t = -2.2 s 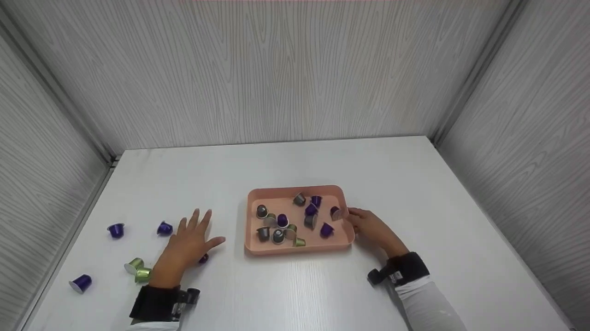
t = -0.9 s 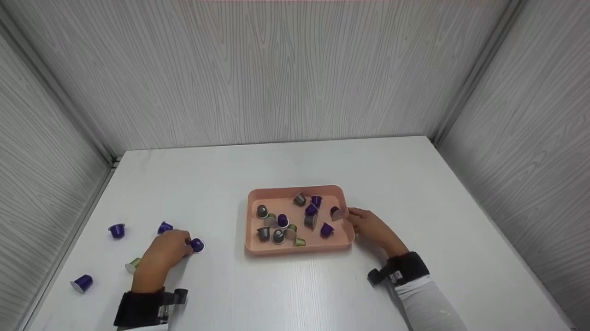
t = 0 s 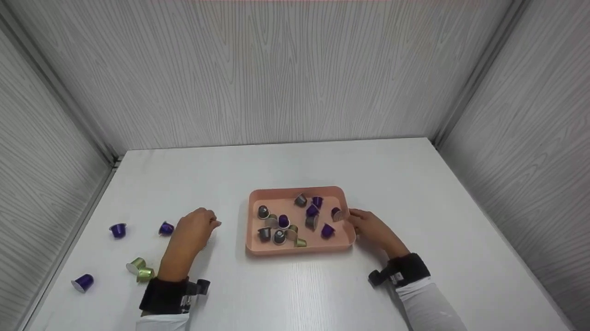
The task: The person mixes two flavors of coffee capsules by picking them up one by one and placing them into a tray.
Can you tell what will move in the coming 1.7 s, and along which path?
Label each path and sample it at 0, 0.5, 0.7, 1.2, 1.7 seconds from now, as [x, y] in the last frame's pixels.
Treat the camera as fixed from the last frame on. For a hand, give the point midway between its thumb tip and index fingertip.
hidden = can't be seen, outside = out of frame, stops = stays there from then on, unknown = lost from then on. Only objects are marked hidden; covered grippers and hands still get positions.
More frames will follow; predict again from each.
left hand: [213, 219] [240, 208] [247, 206] [263, 206] [271, 211]

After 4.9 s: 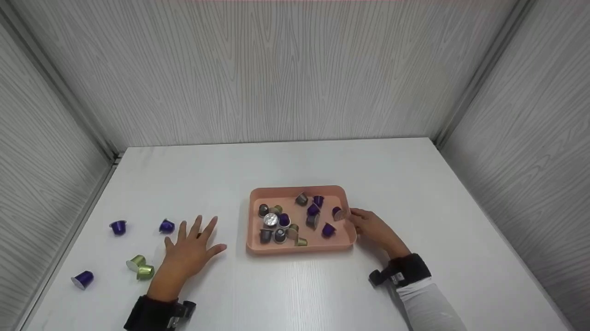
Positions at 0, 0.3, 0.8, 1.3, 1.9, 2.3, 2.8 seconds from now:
purple coffee capsule: hidden hidden [203, 243] [208, 240] [216, 226] [226, 216] [245, 206]
left hand: [218, 226] [213, 233] [203, 238] [203, 234] [210, 219] [224, 210] [246, 200]

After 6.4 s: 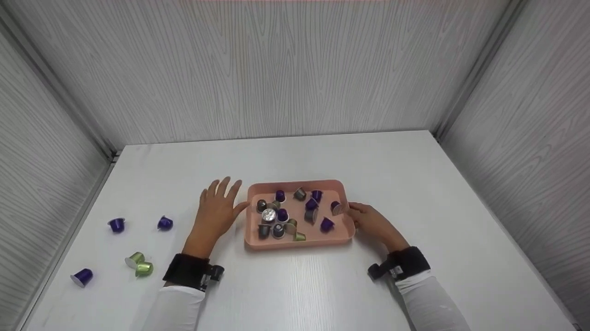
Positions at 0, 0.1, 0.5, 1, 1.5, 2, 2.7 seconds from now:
purple coffee capsule: [165, 223] [165, 223] [165, 223] hidden hidden hidden [188, 213]
left hand: [240, 188] [235, 187] [214, 187] [191, 191] [177, 206] [169, 219] [185, 206]

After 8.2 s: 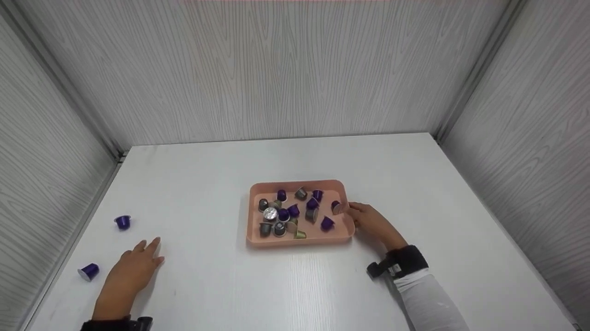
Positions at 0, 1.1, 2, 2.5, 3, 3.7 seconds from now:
green coffee capsule: hidden hidden [193, 245] [205, 229] [234, 215] [267, 214]
left hand: [156, 246] [185, 235] [193, 243] [205, 225] [234, 210] [269, 207]

